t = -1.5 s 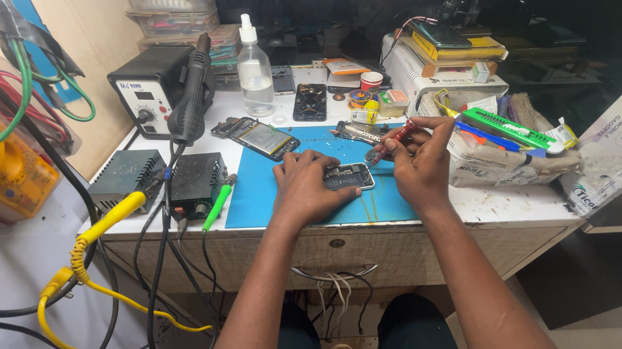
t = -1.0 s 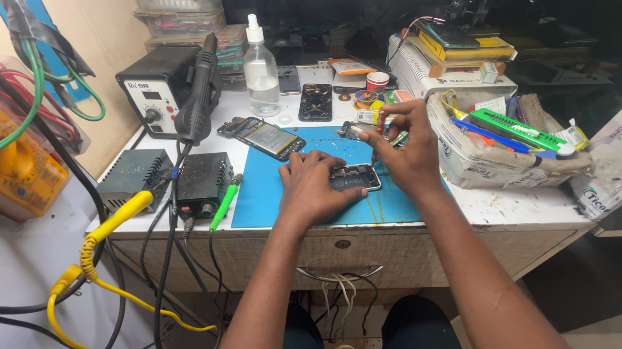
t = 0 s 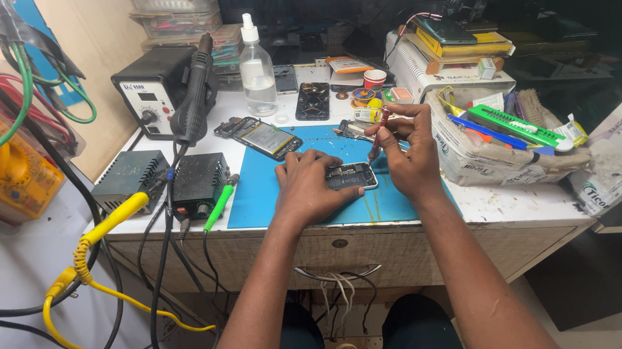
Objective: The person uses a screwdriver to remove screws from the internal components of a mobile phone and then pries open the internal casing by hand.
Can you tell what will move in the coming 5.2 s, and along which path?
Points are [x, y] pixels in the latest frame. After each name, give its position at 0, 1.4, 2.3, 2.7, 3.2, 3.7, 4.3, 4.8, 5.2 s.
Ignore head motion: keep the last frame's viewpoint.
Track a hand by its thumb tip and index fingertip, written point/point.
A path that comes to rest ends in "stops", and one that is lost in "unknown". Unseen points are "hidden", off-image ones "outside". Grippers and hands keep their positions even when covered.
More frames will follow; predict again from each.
left hand: [364, 196]/[338, 168] [365, 197]/[338, 169] [363, 197]/[339, 169] [358, 200]/[335, 169] [354, 203]/[333, 172] stops
right hand: [379, 129]/[391, 110] [384, 129]/[405, 109] [384, 128]/[407, 110] [385, 127]/[408, 110] [378, 132]/[399, 113] [376, 133]/[397, 114] [376, 134]/[397, 115] [363, 136]/[380, 114] [369, 134]/[387, 110]

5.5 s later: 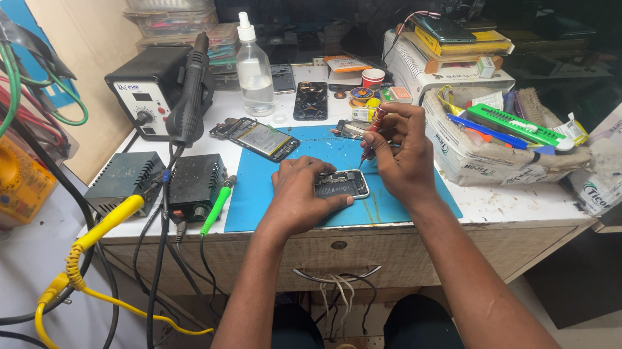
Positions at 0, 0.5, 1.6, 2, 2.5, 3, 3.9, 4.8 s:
red precision screwdriver: [371, 136] [371, 136] [365, 137] [370, 137] [372, 138] [360, 129] [341, 121] [382, 138]
left hand: [352, 206]/[332, 173] [353, 206]/[331, 173] [353, 206]/[331, 172] [352, 206]/[331, 172] [352, 206]/[331, 173] [337, 172]/[310, 142] [286, 141]/[294, 150] [352, 206]/[334, 172]
right hand: [367, 133]/[386, 108] [365, 133]/[384, 109] [366, 134]/[378, 112] [359, 141]/[384, 113] [360, 139]/[387, 115] [357, 135]/[371, 105] [336, 120]/[355, 96] [375, 137]/[399, 112]

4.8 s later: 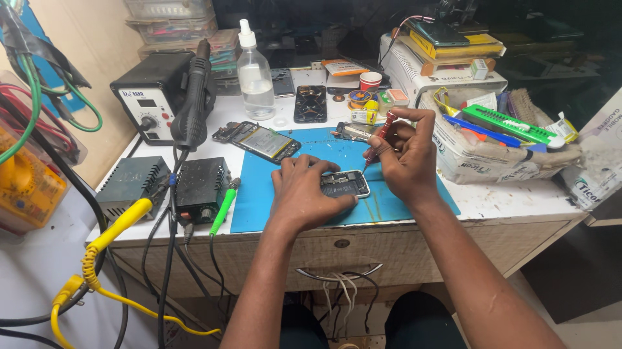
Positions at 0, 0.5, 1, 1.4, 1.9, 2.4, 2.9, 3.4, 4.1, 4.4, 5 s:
red precision screwdriver: [380, 139] [378, 141] [378, 142] [378, 141] [367, 143] [369, 144] [369, 143] [350, 125] [336, 126] [339, 126] [374, 125]
left hand: [352, 204]/[334, 173] [352, 205]/[335, 174] [353, 205]/[335, 174] [353, 205]/[335, 174] [352, 205]/[335, 174] [353, 206]/[335, 174] [354, 197]/[333, 163] [410, 250]/[424, 274] [433, 313]/[434, 302] [441, 311]/[444, 284] [316, 172]/[311, 169]
right hand: [373, 138]/[396, 113] [372, 139]/[393, 115] [372, 140]/[393, 115] [370, 140]/[392, 116] [366, 138]/[376, 116] [361, 145]/[381, 119] [357, 146]/[381, 118] [346, 122]/[364, 95] [332, 127]/[350, 105] [335, 126]/[354, 106] [370, 123]/[396, 101]

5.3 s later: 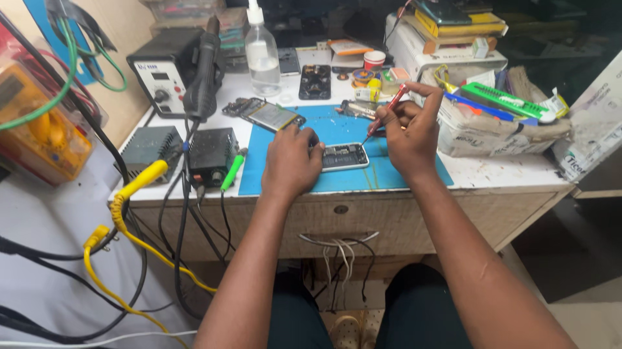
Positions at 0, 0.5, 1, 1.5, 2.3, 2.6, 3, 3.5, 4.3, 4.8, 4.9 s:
red precision screwdriver: [386, 112] [387, 117] [385, 119] [384, 119] [384, 119] [384, 119] [384, 119] [383, 119] [370, 120] stops
right hand: [381, 109]/[407, 89] [383, 112]/[406, 92] [380, 114]/[403, 93] [380, 114]/[403, 94] [378, 114]/[402, 94] [378, 114]/[402, 94] [379, 115]/[403, 95] [378, 115]/[401, 95] [361, 123]/[377, 92] [362, 129]/[380, 96] [369, 123]/[380, 93]

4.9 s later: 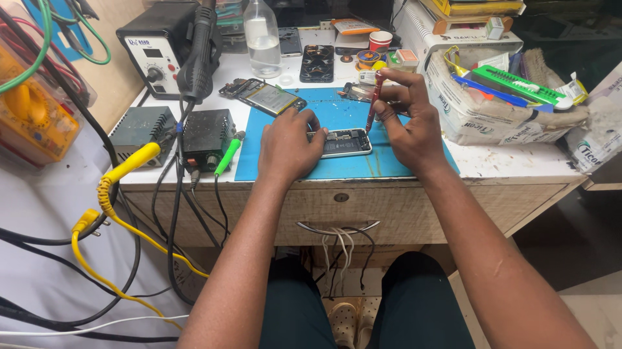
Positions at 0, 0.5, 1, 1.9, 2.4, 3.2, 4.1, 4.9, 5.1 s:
red precision screwdriver: [374, 102] [378, 101] [336, 83] [346, 84] [352, 81] [395, 89] [410, 92] [405, 95] [396, 100]
left hand: [325, 133]/[314, 131] [304, 109]/[301, 111] [298, 105]/[296, 111] [297, 106]/[297, 113] [302, 108]/[299, 116] [324, 119]/[313, 124] [329, 115]/[315, 118] stops
right hand: [374, 106]/[387, 74] [373, 105]/[393, 74] [332, 79]/[353, 54] [343, 76]/[368, 57] [347, 76]/[372, 56] [390, 85]/[423, 61] [411, 82]/[442, 68] [409, 83]/[438, 69] [396, 88]/[423, 74]

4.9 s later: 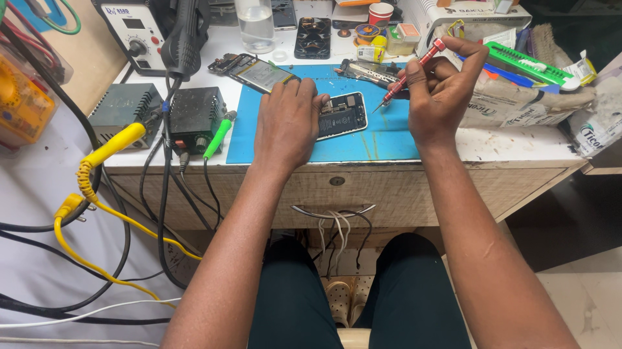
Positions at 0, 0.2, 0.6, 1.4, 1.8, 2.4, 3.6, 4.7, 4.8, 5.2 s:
red precision screwdriver: [409, 75] [399, 80] [390, 85] [389, 86] [388, 84] [388, 84] [374, 85] [377, 81] [380, 67] [339, 71]
left hand: [325, 97]/[312, 100] [324, 96]/[312, 100] [325, 98]/[311, 101] [325, 99]/[311, 102] [324, 99]/[310, 104] [324, 100]/[309, 108] [322, 100]/[309, 106] [334, 104]/[315, 104] [346, 122]/[316, 107] [343, 137]/[314, 104]
right hand: [413, 61]/[446, 45] [400, 67]/[429, 51] [389, 73]/[416, 51] [388, 74]/[412, 53] [386, 74]/[410, 53] [385, 75]/[410, 52] [364, 91]/[385, 56] [370, 81]/[392, 51] [372, 62]/[402, 24] [362, 11]/outside

